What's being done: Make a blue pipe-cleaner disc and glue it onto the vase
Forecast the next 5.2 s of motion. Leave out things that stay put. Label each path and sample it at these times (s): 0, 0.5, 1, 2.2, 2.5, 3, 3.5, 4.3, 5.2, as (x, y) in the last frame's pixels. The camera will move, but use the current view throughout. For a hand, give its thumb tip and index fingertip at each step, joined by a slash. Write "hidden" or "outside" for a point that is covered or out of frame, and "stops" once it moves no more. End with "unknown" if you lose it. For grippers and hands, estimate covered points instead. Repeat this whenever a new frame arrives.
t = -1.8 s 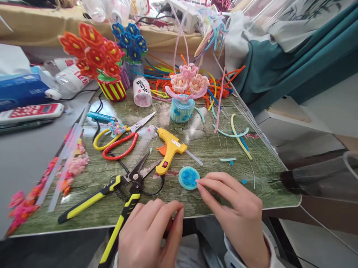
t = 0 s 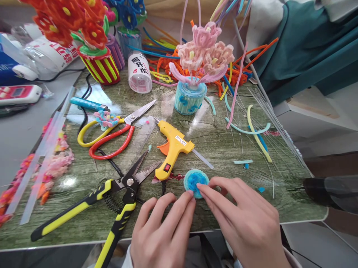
blue pipe-cleaner disc: (196, 182) (196, 183) (198, 184) (202, 194) (202, 194) (202, 194) (196, 195) (201, 203) (202, 208)
small blue pipe-cleaner snippet: (196, 186) hidden hidden hidden hidden hidden hidden (236, 218) hidden
left hand: (182, 217)/(193, 201) (180, 221)/(191, 209) unknown
right hand: (209, 192)/(199, 187) (232, 191)/(225, 189) (256, 237)/(255, 239) (200, 201)/(203, 181) (201, 200)/(203, 181) (212, 197)/(208, 193) (199, 190)/(202, 198) (237, 216)/(240, 226) (219, 216)/(220, 224)

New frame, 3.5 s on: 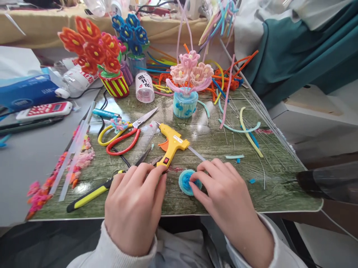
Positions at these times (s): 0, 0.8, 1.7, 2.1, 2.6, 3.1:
blue pipe-cleaner disc: (189, 182) (190, 184) (193, 190) (194, 190) (197, 191) (193, 194)
small blue pipe-cleaner snippet: hidden (217, 194) hidden hidden (213, 199) (249, 211)
left hand: (165, 176)/(167, 170) (174, 159)/(163, 148) (182, 193)/(189, 192) (187, 189)/(188, 188) (196, 181)/(195, 187) (246, 261)/(223, 260)
right hand: (193, 179)/(194, 185) (217, 192)/(220, 200) (208, 198)/(207, 203) (206, 202)/(207, 206) (216, 200)/(218, 206) (250, 213)/(254, 220)

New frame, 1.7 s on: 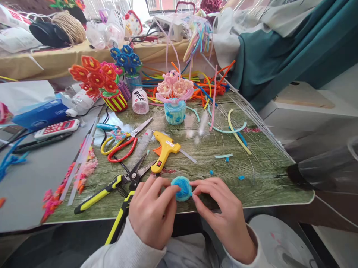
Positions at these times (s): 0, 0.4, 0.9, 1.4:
small blue pipe-cleaner snippet: hidden hidden (200, 195) (226, 202)
left hand: (172, 192)/(180, 190) (178, 188)/(179, 187) (185, 181)/(185, 186) (230, 250)/(215, 254)
right hand: (196, 195)/(195, 199) (195, 199)/(194, 202) (203, 196)/(204, 200) (228, 204)/(229, 208)

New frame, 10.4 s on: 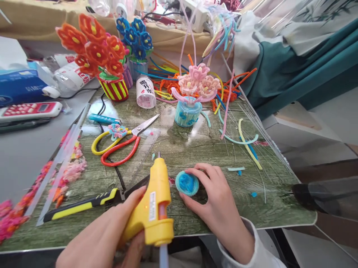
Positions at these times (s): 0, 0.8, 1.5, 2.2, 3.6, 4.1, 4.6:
blue pipe-cleaner disc: (187, 183) (220, 186) (222, 226) (198, 251) (199, 241) (200, 231) (199, 229)
right hand: (188, 189)/(188, 173) (232, 199)/(258, 167) unknown

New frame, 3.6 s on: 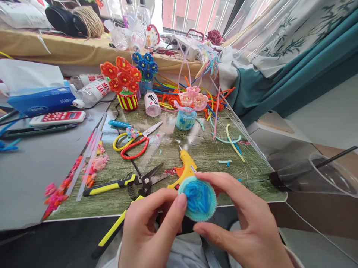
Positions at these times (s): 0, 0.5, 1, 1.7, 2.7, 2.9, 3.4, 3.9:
blue pipe-cleaner disc: (197, 199) (198, 196) (198, 196) (206, 192) (212, 177) stops
yellow hot glue gun: (186, 167) (186, 167) (186, 167) (186, 167) (187, 170) (185, 170) (184, 167) (171, 159)
small blue pipe-cleaner snippet: hidden hidden hidden hidden (155, 184) (143, 192) (134, 192) (108, 179)
left hand: (187, 198)/(189, 216) (186, 199)/(187, 197) (185, 195)/(186, 194) (194, 191)/(201, 197) (155, 183)/(152, 185) (141, 191)/(141, 191) (130, 191)/(134, 191) (103, 176)/(109, 183)
right hand: (194, 222)/(198, 179) (195, 212)/(198, 179) (195, 210)/(198, 178) (207, 205)/(211, 177) (174, 179)/(182, 194) (179, 178)/(180, 191) (173, 175)/(174, 171) (155, 172)/(150, 180)

